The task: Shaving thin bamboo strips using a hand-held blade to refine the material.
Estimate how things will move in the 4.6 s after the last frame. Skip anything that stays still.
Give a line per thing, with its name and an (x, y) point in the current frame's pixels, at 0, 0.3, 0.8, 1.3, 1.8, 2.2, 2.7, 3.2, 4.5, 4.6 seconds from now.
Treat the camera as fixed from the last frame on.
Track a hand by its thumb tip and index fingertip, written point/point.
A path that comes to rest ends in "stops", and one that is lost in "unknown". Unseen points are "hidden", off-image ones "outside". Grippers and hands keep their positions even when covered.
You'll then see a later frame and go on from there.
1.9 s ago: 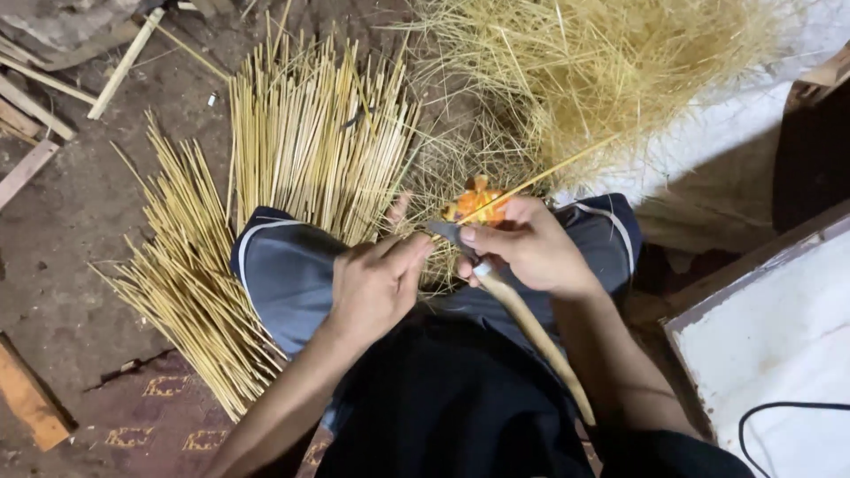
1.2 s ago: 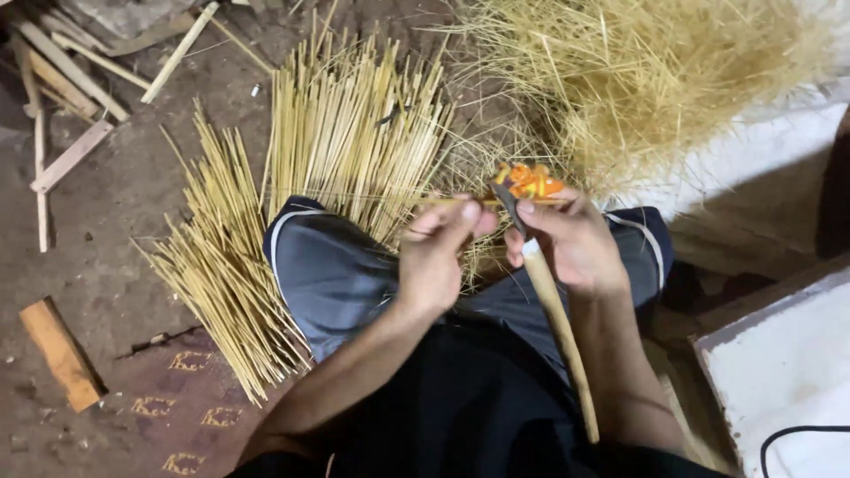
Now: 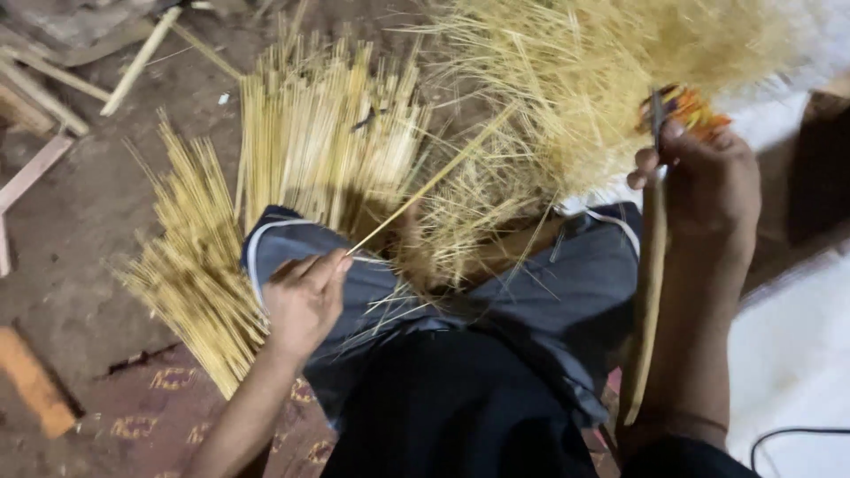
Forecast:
knife with long curved wooden handle: (653, 252) (462, 303) (356, 300) (387, 260) (514, 268) (539, 284) (566, 317) (637, 273) (578, 326) (564, 333)
thin bamboo strip: (428, 183) (280, 179) (193, 291) hidden hidden hidden hidden hidden hidden hidden
thin bamboo strip: hidden hidden hidden hidden (396, 104) (433, 152) (565, 167) (428, 210) (580, 164) (590, 161)
left hand: (345, 257)/(344, 248) (302, 279)/(305, 277) (250, 348)/(263, 351) (241, 280)/(235, 274) (403, 127)/(391, 135) (416, 201)/(422, 197) (448, 248)/(456, 242) (368, 273)/(378, 267) (446, 266)/(465, 260) (451, 263)/(470, 259)
right hand: (662, 129)/(652, 122) (384, 231)/(388, 227) (239, 277)/(249, 270) (287, 201)/(294, 200) (474, 170)/(466, 180) (506, 184)/(504, 190) (507, 230)/(505, 219) (622, 169)/(621, 160) (520, 223)/(515, 231) (500, 253)/(488, 241)

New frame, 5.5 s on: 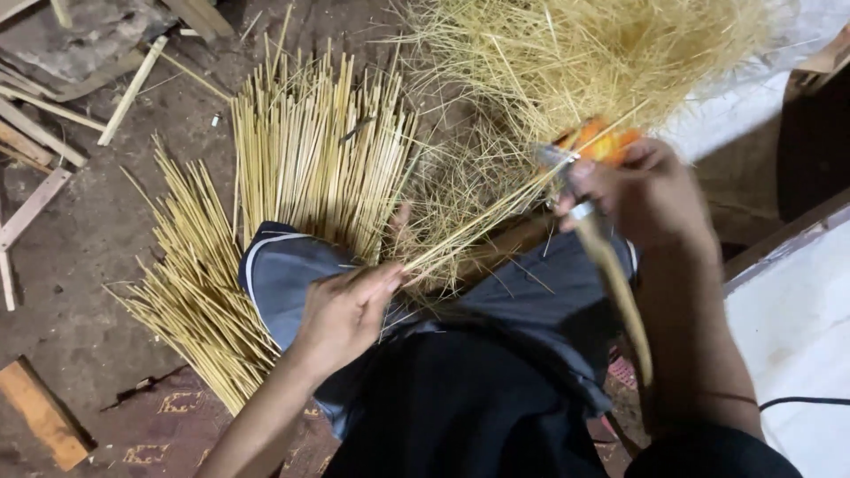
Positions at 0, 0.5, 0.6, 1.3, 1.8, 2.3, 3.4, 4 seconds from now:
knife with long curved wooden handle: (608, 266) (572, 292) (616, 262) (599, 275) (575, 282) (629, 254) (570, 304) (572, 287)
thin bamboo strip: (515, 197) (511, 197) (492, 205) (261, 202) (445, 226) (442, 233) (455, 233) (460, 243)
left hand: (391, 283)/(405, 266) (387, 278)/(399, 261) (367, 281)/(378, 265) (348, 233)/(345, 216) (405, 250)/(407, 233) (388, 270)/(394, 262) (400, 285)/(410, 286) (398, 292)/(414, 307)
right hand: (583, 172)/(579, 171) (528, 212)/(513, 196) (600, 169)/(592, 165) (580, 163)/(575, 160) (541, 174)/(534, 165) (612, 134)/(608, 152) (552, 212)/(549, 199) (517, 210)/(508, 211)

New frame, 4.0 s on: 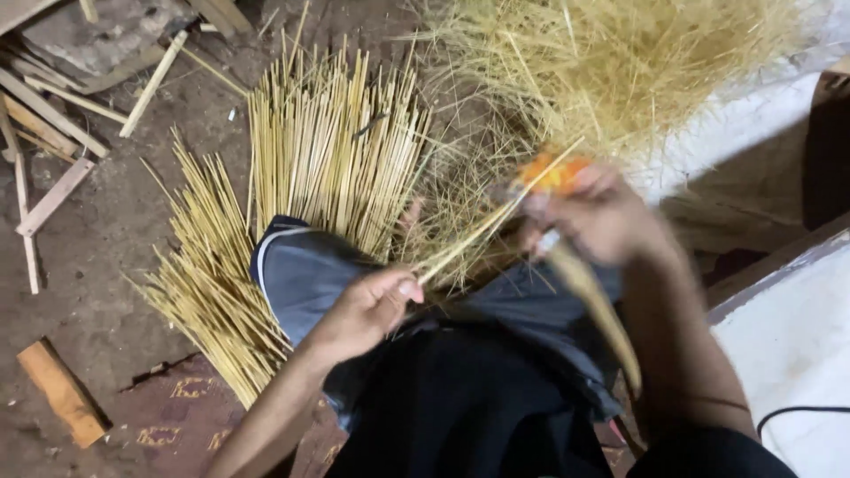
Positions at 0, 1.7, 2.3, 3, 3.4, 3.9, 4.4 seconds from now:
knife with long curved wooden handle: (584, 285) (533, 276) (358, 312) (398, 245) (515, 269) (520, 270) (568, 286)
thin bamboo strip: (471, 236) (369, 154) (208, 308) hidden hidden hidden hidden
thin bamboo strip: hidden hidden hidden hidden (376, 125) (359, 76) (504, 168)
left hand: (407, 284)/(423, 300) (340, 274)/(352, 271) (268, 364)/(277, 367) (280, 254)/(274, 247) (380, 190)/(380, 191) (365, 141)/(363, 136) (411, 252)/(418, 240)
right hand: (532, 205)/(521, 206) (485, 174)/(481, 164) (236, 290)/(248, 285) (309, 190)/(312, 185) (456, 181)/(455, 186) (481, 174)/(478, 182) (512, 183)/(504, 171)

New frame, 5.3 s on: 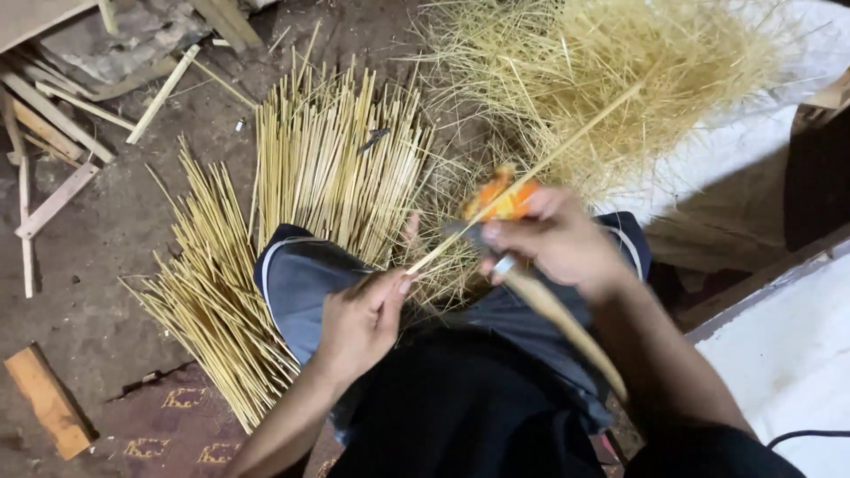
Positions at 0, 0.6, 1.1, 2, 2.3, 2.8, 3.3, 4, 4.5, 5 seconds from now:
knife with long curved wooden handle: (547, 305) (543, 316) (540, 323) (639, 254) (557, 327) (603, 282) (585, 291) (604, 289) (569, 304) (557, 328)
thin bamboo strip: (521, 183) (540, 177) (543, 172) (503, 219) (542, 187) (527, 201) (517, 205) (518, 218) (513, 216) (309, 244)
left hand: (402, 285)/(412, 279) (425, 280)/(436, 270) (424, 280)/(436, 273) (394, 296)/(405, 293) (425, 287)/(439, 287) (419, 297)/(431, 284) (421, 296)/(440, 297) (413, 291)/(422, 291) (409, 289)/(419, 276) (385, 227)/(378, 210)
right hand: (494, 229)/(484, 216) (488, 241)/(481, 229) (484, 246)/(472, 230) (624, 162)/(619, 171) (506, 236)/(492, 224) (547, 189)/(549, 189) (536, 204)/(529, 200) (574, 200)/(568, 205) (525, 225)/(512, 208) (526, 207)/(516, 219)

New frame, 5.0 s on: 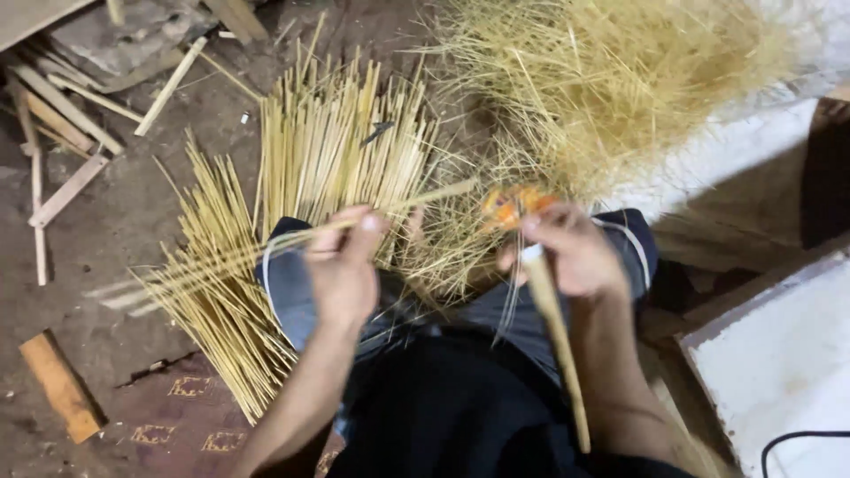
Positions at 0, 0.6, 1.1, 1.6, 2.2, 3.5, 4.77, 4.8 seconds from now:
knife with long curved wooden handle: (552, 319) (555, 298) (544, 314) (659, 254) (583, 297) (593, 270) (583, 276) (600, 265)
thin bamboo strip: (299, 239) (462, 225) (515, 161) (459, 199) (474, 218) (467, 212) (443, 226) (443, 228)
left hand: (376, 220)/(369, 203) (403, 275)/(411, 286) (427, 255)/(436, 253) (375, 280)/(385, 273) (399, 268)/(404, 265) (376, 262)/(381, 259) (393, 256)/(401, 248) (391, 258)/(398, 251)
right hand: (518, 196)/(509, 208) (514, 195)/(515, 199) (503, 211)/(502, 208) (646, 141)/(638, 136) (564, 186)/(546, 164) (558, 171)/(552, 167) (550, 174)/(546, 153) (573, 163)/(571, 144)

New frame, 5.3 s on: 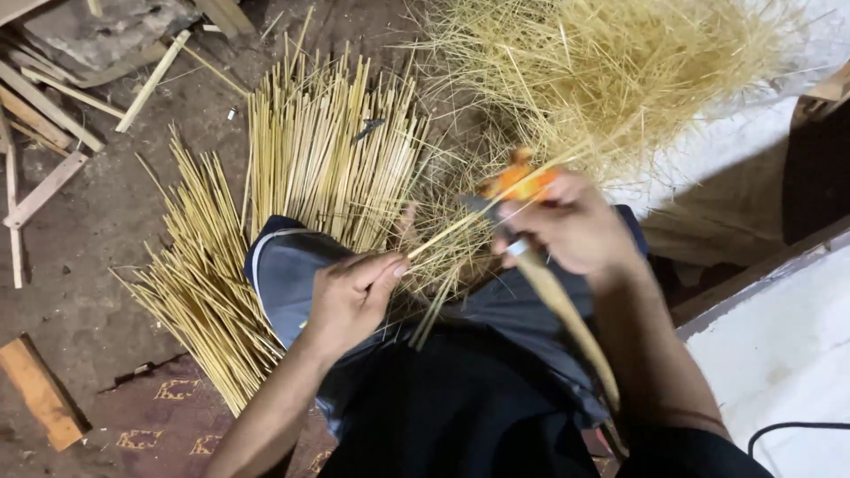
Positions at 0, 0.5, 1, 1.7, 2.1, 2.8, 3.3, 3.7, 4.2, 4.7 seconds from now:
knife with long curved wooden handle: (558, 299) (531, 325) (668, 239) (587, 279) (572, 295) (540, 313) (533, 311) (526, 317) (566, 279) (567, 267)
thin bamboo strip: (452, 230) (458, 242) (377, 144) (516, 182) (549, 171) (471, 221) (451, 229) (454, 236) (427, 245) (402, 252)
left hand: (400, 266)/(409, 264) (412, 271)/(416, 271) (341, 256)/(348, 249) (401, 246)/(409, 231) (414, 254)/(421, 243) (421, 253)/(433, 245) (410, 257)/(420, 247) (404, 270)/(419, 273) (391, 281)/(398, 268) (378, 281)/(379, 262)
right hand: (505, 211)/(494, 194) (471, 250)/(455, 237) (683, 124)/(679, 114) (551, 167)/(571, 181) (521, 198)/(516, 187) (491, 229)/(483, 210) (483, 227)/(477, 218) (472, 229)/(463, 206) (522, 195)/(514, 186) (545, 177)/(529, 160)

